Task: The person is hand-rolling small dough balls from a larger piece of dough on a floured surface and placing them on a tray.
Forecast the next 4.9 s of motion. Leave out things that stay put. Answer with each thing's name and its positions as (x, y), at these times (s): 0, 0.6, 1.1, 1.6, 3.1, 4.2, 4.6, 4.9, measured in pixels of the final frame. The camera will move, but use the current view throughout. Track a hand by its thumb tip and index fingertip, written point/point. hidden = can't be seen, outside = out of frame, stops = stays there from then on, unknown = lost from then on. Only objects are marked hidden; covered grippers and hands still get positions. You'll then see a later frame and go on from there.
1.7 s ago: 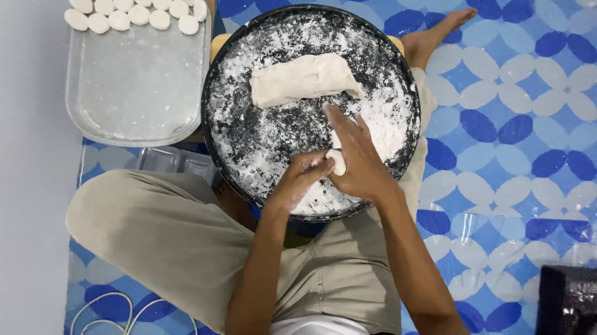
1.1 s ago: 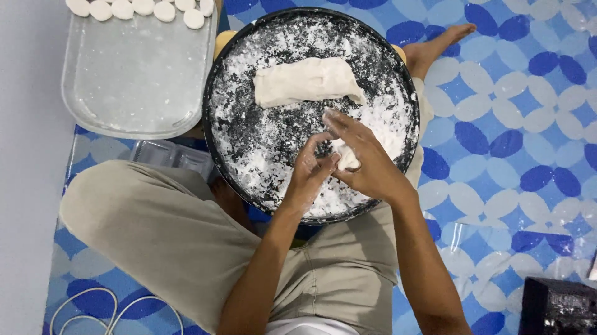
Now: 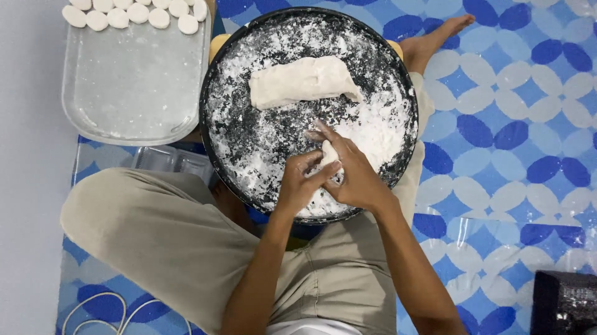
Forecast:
small white dough piece: (330, 155) (330, 169) (334, 173) (327, 166) (320, 155) (326, 168) (307, 151) (324, 161)
left hand: (343, 165)/(332, 179) (329, 178)/(328, 192) (342, 181)/(346, 178) (348, 164)/(333, 192) (332, 161)/(334, 144) (341, 175)/(325, 142) (310, 147)/(314, 140) (319, 150)/(335, 146)
right hand: (330, 183)/(316, 121) (324, 175)/(312, 147) (319, 178)/(311, 144) (311, 163)/(316, 121) (322, 173)/(334, 114) (317, 168)/(306, 137) (327, 181)/(347, 117) (348, 150)/(353, 98)

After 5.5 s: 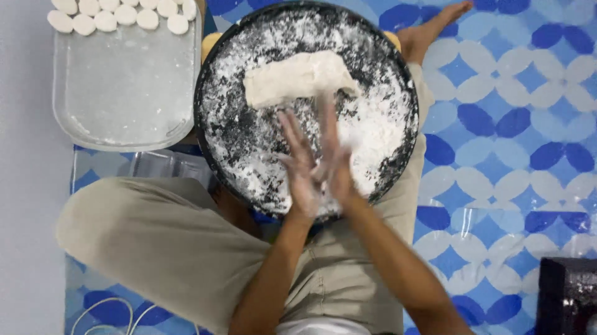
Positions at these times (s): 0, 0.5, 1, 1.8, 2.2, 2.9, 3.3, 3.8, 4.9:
small white dough piece: (329, 160) (334, 160) (335, 163) (319, 157) (305, 163) (288, 149) (308, 152) (309, 157) (311, 152)
left hand: (286, 162)/(283, 117) (304, 168)/(296, 114) (345, 162)/(344, 135) (301, 153)/(312, 151) (289, 152)/(301, 144) (294, 142)/(291, 135) (313, 153)/(325, 142) (290, 146)/(300, 109) (308, 151)/(308, 114)
right hand: (358, 147)/(341, 87) (367, 127)/(367, 68) (403, 102)/(388, 56) (347, 129)/(343, 79) (292, 158)/(339, 110) (302, 186)/(314, 148) (329, 152)/(348, 104) (312, 165)/(313, 122) (369, 130)/(359, 89)

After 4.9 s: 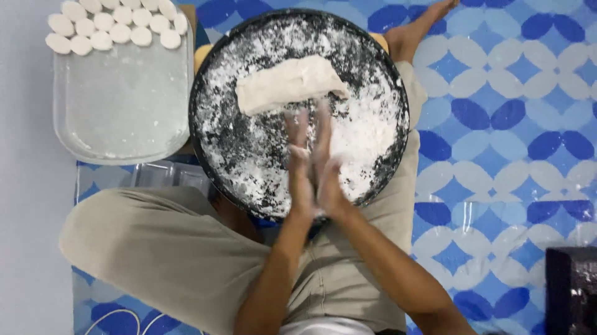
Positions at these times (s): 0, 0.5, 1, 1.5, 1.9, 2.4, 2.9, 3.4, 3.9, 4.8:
small white dough piece: (300, 152) (309, 165) (312, 168) (308, 163) (306, 170) (315, 166) (324, 157) (332, 175) (317, 163) (322, 163)
left hand: (296, 152)/(295, 114) (287, 153)/(296, 113) (282, 148)/(292, 109) (289, 149)/(294, 115) (284, 155)/(315, 122) (293, 178)/(280, 119) (324, 156)/(310, 122) (326, 177)/(310, 114) (299, 163)/(310, 113) (320, 166)/(321, 135)
right hand: (356, 127)/(346, 85) (369, 78)/(367, 42) (373, 122)/(352, 79) (364, 119)/(352, 74) (358, 97)/(340, 66) (347, 122)/(333, 86) (325, 118)/(343, 88) (362, 104)/(347, 64) (366, 138)/(348, 72) (394, 113)/(372, 64)

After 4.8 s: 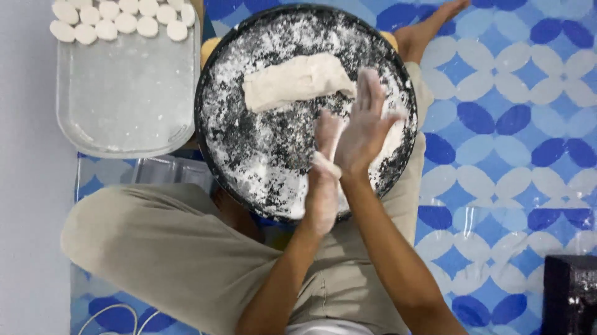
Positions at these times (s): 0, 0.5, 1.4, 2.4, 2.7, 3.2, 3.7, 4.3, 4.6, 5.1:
small white dough piece: (327, 166) (282, 152) (296, 159) (311, 165) (301, 165) (286, 150) (273, 132) (298, 154) (279, 144) (332, 152)
left hand: (326, 168)/(327, 137) (241, 139)/(255, 102) (284, 140)/(298, 110) (333, 156)/(307, 124) (313, 154)/(321, 130) (303, 144)/(297, 112) (313, 134)/(325, 129) (305, 150)/(314, 139) (272, 140)/(282, 116) (340, 158)/(332, 117)
right hand: (402, 119)/(381, 70) (336, 123)/(312, 125) (324, 128)/(325, 107) (333, 89)/(346, 74) (351, 78)/(350, 63) (381, 104)/(359, 75) (365, 144)/(338, 129) (317, 173)/(330, 137) (325, 164)/(325, 139) (351, 147)/(333, 129)

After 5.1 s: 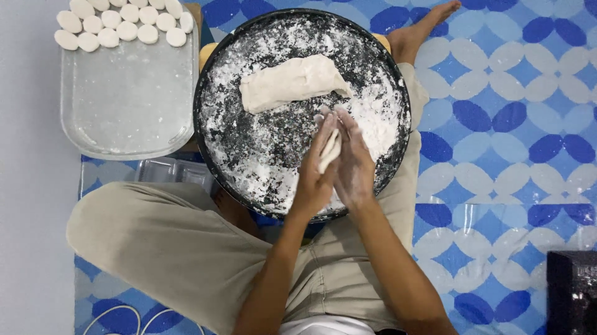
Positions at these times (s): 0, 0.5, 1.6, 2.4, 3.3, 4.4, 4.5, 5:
small white dough piece: (329, 152) (300, 172) (314, 164) (338, 158) (325, 172) (318, 167) (319, 160) (315, 151)
left hand: (336, 158)/(328, 117) (283, 142)/(275, 126) (302, 157)/(311, 131) (333, 165)/(337, 159) (329, 178)/(327, 162) (311, 156)/(323, 169) (314, 163)/(318, 176) (315, 154)/(318, 161)
right hand: (348, 147)/(330, 129) (303, 176)/(301, 150) (323, 151)/(311, 158) (328, 137)/(335, 146) (336, 182)/(303, 128) (307, 156)/(285, 125) (311, 164)/(283, 134) (296, 161)/(304, 84)

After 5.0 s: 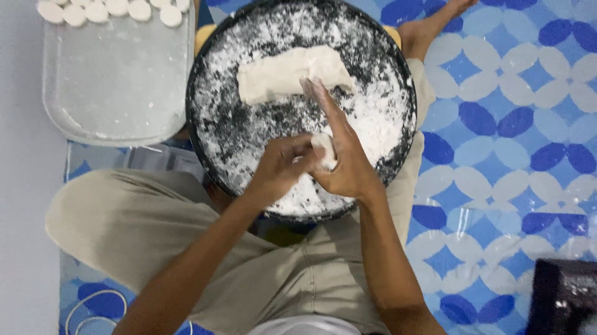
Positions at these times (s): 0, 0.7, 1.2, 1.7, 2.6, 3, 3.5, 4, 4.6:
left hand: (323, 154)/(326, 161) (330, 155)/(321, 166) (324, 151)/(320, 170) (332, 158)/(318, 159) (332, 160)/(326, 153) (334, 152)/(322, 161) (332, 158)/(324, 143) (337, 163)/(327, 162) (326, 152)/(322, 159)
right hand: (303, 160)/(318, 82) (301, 139)/(298, 105) (311, 159)/(317, 87) (299, 145)/(303, 110) (297, 144)/(294, 115) (302, 150)/(326, 82) (329, 165)/(307, 100) (307, 158)/(301, 110) (302, 149)/(321, 86)

